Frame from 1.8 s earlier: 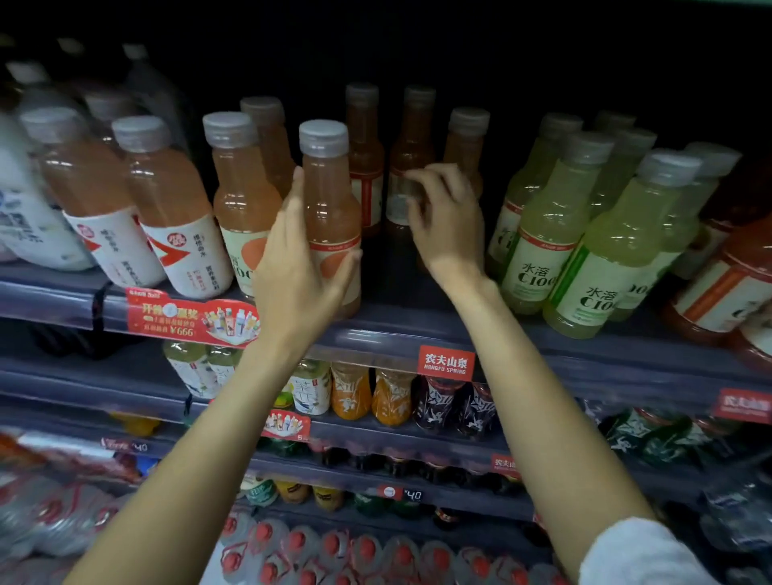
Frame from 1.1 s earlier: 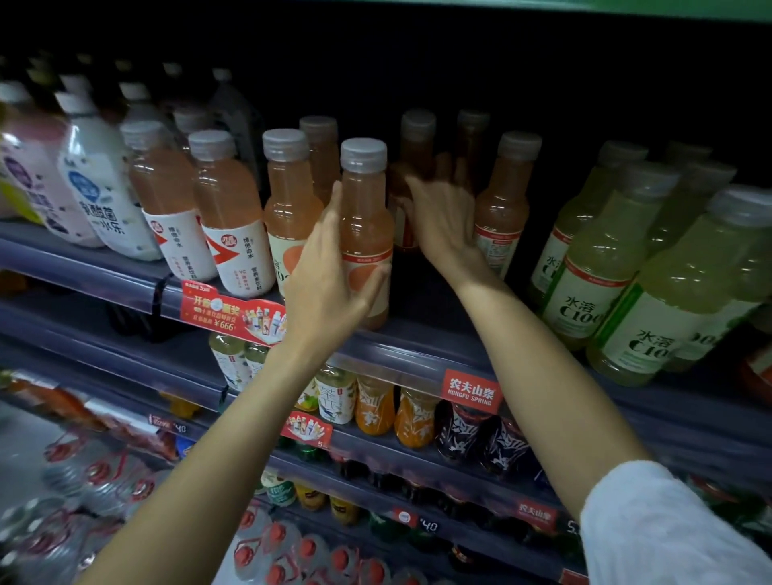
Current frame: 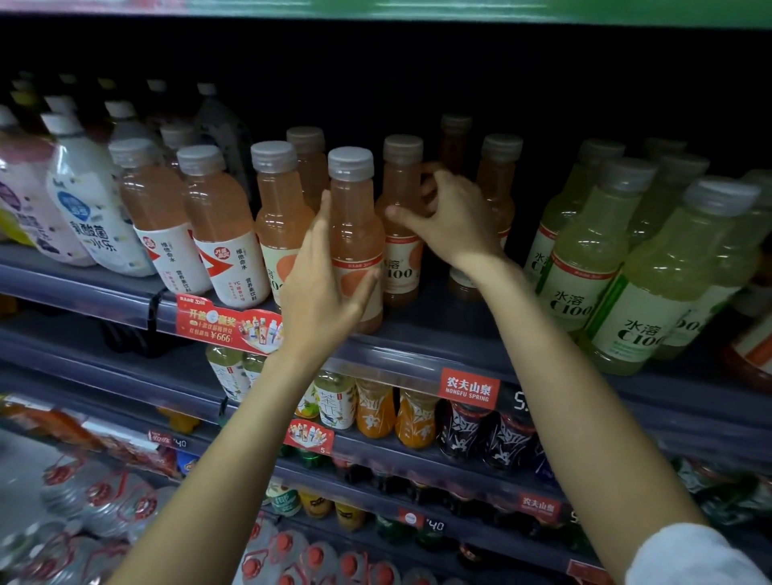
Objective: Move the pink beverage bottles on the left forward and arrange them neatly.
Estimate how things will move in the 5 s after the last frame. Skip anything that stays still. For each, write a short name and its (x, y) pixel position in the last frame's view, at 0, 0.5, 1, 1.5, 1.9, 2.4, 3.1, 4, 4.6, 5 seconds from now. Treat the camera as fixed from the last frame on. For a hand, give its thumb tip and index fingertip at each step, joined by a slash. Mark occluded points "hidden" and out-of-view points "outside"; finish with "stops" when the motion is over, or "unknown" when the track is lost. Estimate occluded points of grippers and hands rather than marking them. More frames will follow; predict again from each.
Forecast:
pink C100 drink bottle: (492, 205) (492, 205) (492, 205) (483, 222) (462, 226) (468, 245) (439, 249) (431, 250) stops
pink C100 drink bottle: (402, 223) (386, 207) stops
pink C100 drink bottle: (452, 151) (452, 151) (452, 151) (452, 151) (452, 151) (452, 151) (452, 151) (446, 180) (472, 215) (476, 228)
left hand: (378, 259)/(320, 190) (376, 263)/(319, 194) (375, 262)/(322, 198) (385, 283)/(374, 240) (481, 282)/(436, 216) (485, 294)/(446, 229) (450, 296)/(398, 228) (443, 285)/(386, 233) stops
right hand: (389, 205)/(416, 175) (373, 195)/(389, 184) (378, 202)/(390, 185) (466, 242)/(518, 191) (491, 245)/(498, 213) (451, 259)/(481, 215) (424, 256)/(452, 220) (426, 208)/(480, 185) (444, 233)/(495, 195) (469, 228)/(493, 200)

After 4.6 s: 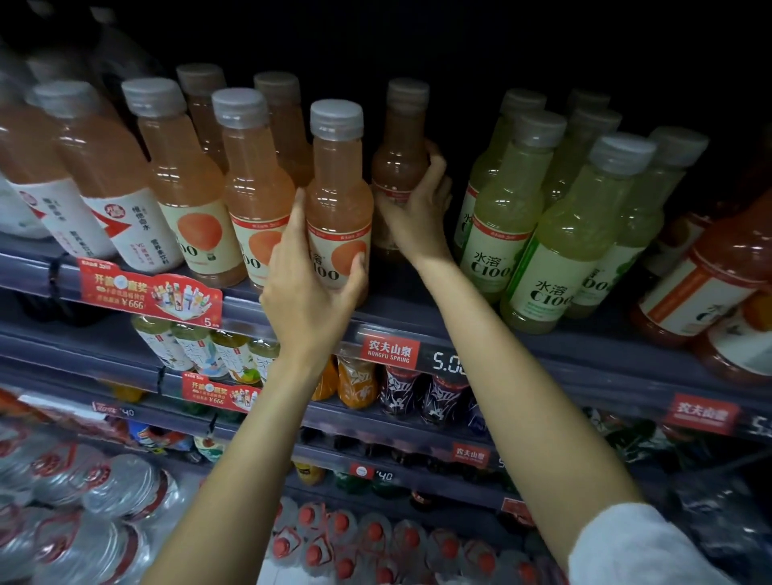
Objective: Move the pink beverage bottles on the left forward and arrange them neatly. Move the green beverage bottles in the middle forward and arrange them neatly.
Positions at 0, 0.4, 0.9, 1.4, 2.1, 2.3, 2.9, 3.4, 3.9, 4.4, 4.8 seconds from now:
pink C100 drink bottle: (399, 172) (400, 188) (390, 185) (379, 160) stops
green C100 drink bottle: (507, 209) (507, 209) (507, 209) (507, 209) (507, 209) (507, 209) (507, 209) (490, 212) (438, 222) (431, 222) (430, 224)
left hand: (356, 247)/(290, 193) (358, 244)/(292, 192) (357, 245)/(294, 193) (366, 248)/(304, 191) (356, 250)/(302, 197) (355, 249)/(301, 198) (440, 279)/(429, 232) (496, 259)/(454, 184) (445, 269)/(392, 194) (441, 270)/(388, 193) (440, 273)/(389, 196)
right hand: (368, 191)/(423, 151) (390, 186)/(419, 156) (399, 174)/(409, 146) (365, 171)/(390, 139) (380, 169)/(391, 153) (374, 168)/(387, 153) (530, 273)/(528, 253) (539, 288)/(603, 255) (452, 282)/(473, 222) (488, 219)/(482, 180) (484, 172)/(486, 156)

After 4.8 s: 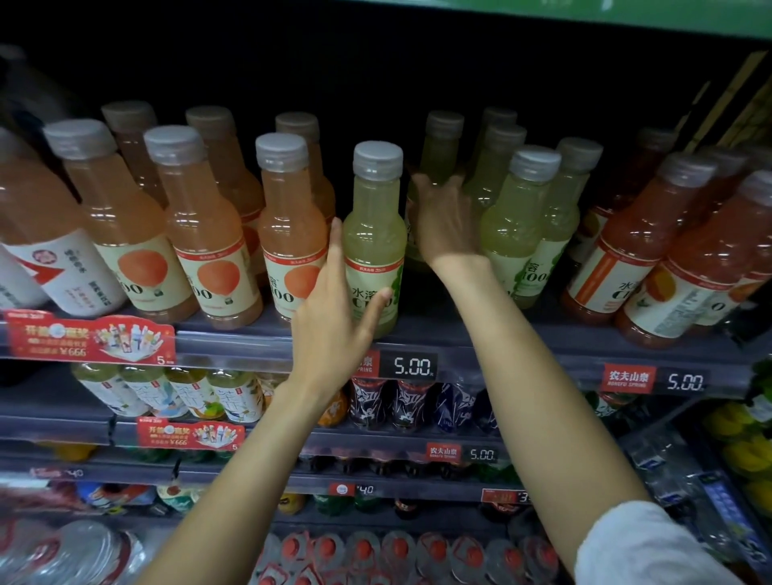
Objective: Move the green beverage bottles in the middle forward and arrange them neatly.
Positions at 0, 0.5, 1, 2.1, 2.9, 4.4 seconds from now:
green C100 drink bottle: (434, 183) (410, 205) (400, 195) stops
green C100 drink bottle: (511, 229) (511, 229) (511, 229) (508, 238) (451, 249) (450, 246)
green C100 drink bottle: (489, 179) (489, 179) (489, 179) (489, 179) (489, 179) (478, 208)
left hand: (389, 284)/(332, 217) (391, 283)/(332, 218) (391, 283)/(332, 217) (480, 302)/(456, 233) (468, 295)/(406, 240) (465, 291)/(401, 231)
right hand: (418, 186)/(419, 171) (404, 216)/(424, 172) (390, 183)/(403, 147) (527, 256)/(544, 235) (480, 253)/(477, 235) (457, 182)/(475, 191)

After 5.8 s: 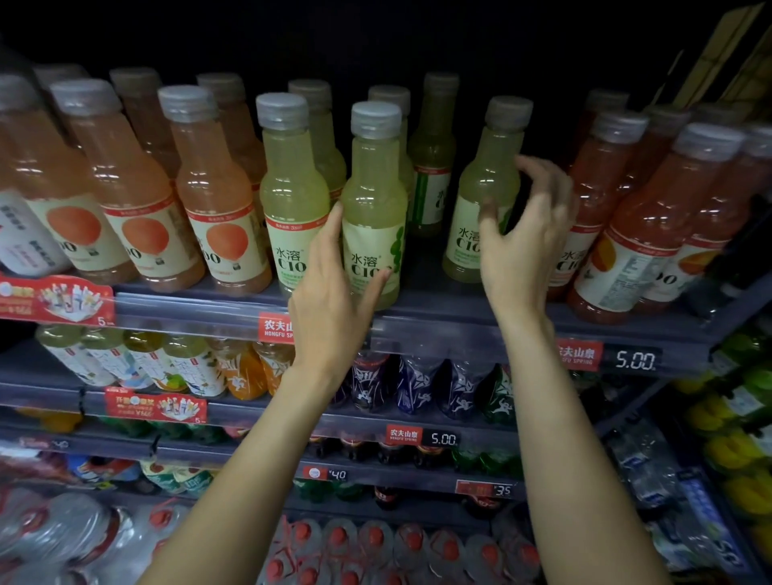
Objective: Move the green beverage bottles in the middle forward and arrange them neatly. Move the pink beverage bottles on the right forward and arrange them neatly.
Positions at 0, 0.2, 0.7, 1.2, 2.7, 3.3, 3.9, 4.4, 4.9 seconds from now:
green C100 drink bottle: (485, 193) (488, 192) (472, 210) (454, 213) (438, 227) (455, 213) stops
green C100 drink bottle: (431, 157) (431, 157) (431, 157) (431, 157) (462, 174) (463, 162) (442, 160) stops
left hand: (386, 267)/(333, 210) (388, 267)/(374, 218) (477, 273)/(421, 193) (471, 265)/(410, 195) (461, 284)/(406, 212) (469, 264)/(419, 188) (469, 264)/(419, 189) (544, 280)/(559, 263) (634, 267)/(622, 199)
right hand: (490, 199)/(516, 166) (464, 214)/(519, 159) (447, 228)/(494, 173) (503, 181)/(493, 160) (447, 196)/(483, 142) (462, 175)/(478, 145) (470, 164)/(471, 150) (638, 263)/(649, 234) (652, 274)/(683, 235)

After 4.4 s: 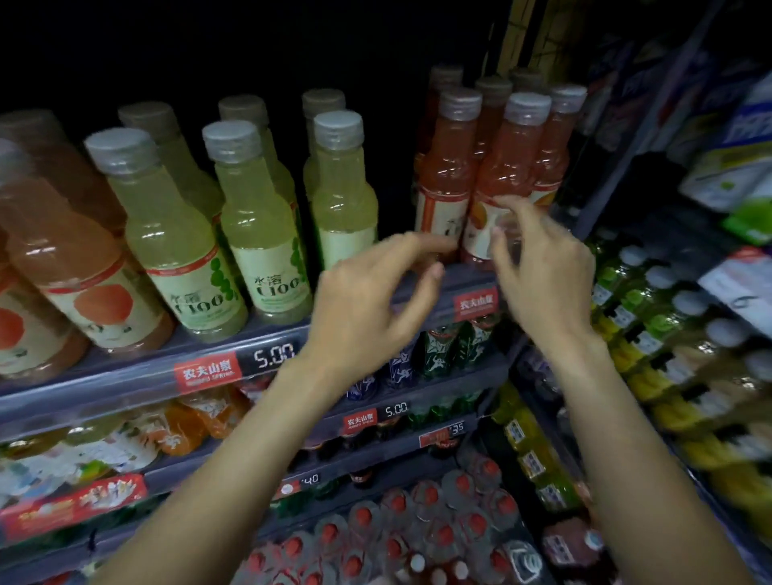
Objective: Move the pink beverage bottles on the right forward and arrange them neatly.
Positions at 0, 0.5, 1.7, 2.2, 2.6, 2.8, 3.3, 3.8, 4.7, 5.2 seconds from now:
reddish-pink C100 drink bottle: (551, 154) (551, 154) (571, 173) (575, 169) (579, 168) (577, 170) (576, 173) (577, 174) (579, 175) (583, 173)
reddish-pink C100 drink bottle: (526, 83) (526, 83) (526, 83) (526, 83) (560, 97) (547, 103) (573, 114) (581, 125) (583, 131) (582, 118)
reddish-pink C100 drink bottle: (504, 181) (501, 182) (458, 178) stops
left hand: (436, 262)/(444, 242) (501, 223)/(478, 167) (553, 170)/(532, 126) (550, 168)/(521, 127) (542, 136)/(529, 97) (526, 148)/(524, 104) (554, 134)/(538, 81) (546, 133)/(549, 84) (559, 167)/(533, 137) (557, 228)/(541, 186)
right hand: (502, 222)/(504, 195) (515, 223)/(530, 186) (546, 186)/(598, 159) (554, 175)/(607, 145) (567, 170)/(616, 154) (572, 159)/(619, 153) (581, 142)/(610, 151) (577, 145)/(618, 141) (589, 151)/(619, 134) (619, 152)/(636, 134)

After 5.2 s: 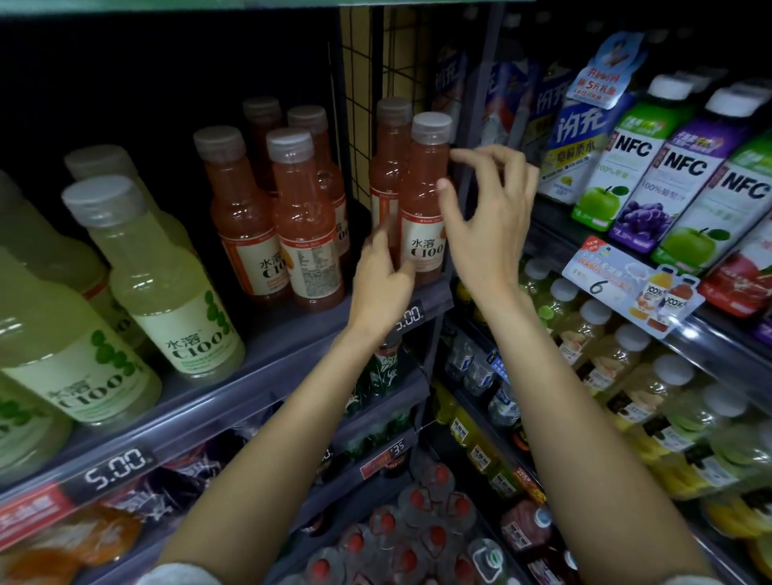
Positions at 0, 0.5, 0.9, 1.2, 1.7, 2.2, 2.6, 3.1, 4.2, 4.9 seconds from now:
reddish-pink C100 drink bottle: (306, 222) (305, 220) (328, 222) (348, 223) (358, 222) (366, 220) (365, 218) (368, 217) (368, 206) (368, 206)
reddish-pink C100 drink bottle: (324, 179) (324, 179) (324, 179) (324, 179) (324, 179) (316, 178) (324, 187) (324, 186) (311, 189) (311, 189)
reddish-pink C100 drink bottle: (245, 217) (245, 217) (245, 217) (245, 217) (245, 217) (245, 217) (245, 217) (245, 217) (245, 217) (350, 260)
left hand: (416, 254)/(396, 212) (340, 270)/(269, 224) (365, 256)/(296, 209) (363, 257)/(328, 206) (320, 222)/(286, 179) (329, 213)/(306, 146) (333, 176)/(299, 136) (332, 186)/(299, 137) (193, 248)/(178, 220) (258, 296)/(248, 261)
right hand: (447, 176)/(459, 155) (323, 244)/(328, 185) (367, 228)/(354, 204) (352, 237)/(360, 184) (331, 227)/(380, 191) (338, 221)/(388, 189) (338, 223)/(385, 186) (345, 235)/(386, 185) (290, 234)/(297, 208) (293, 281)/(358, 223)

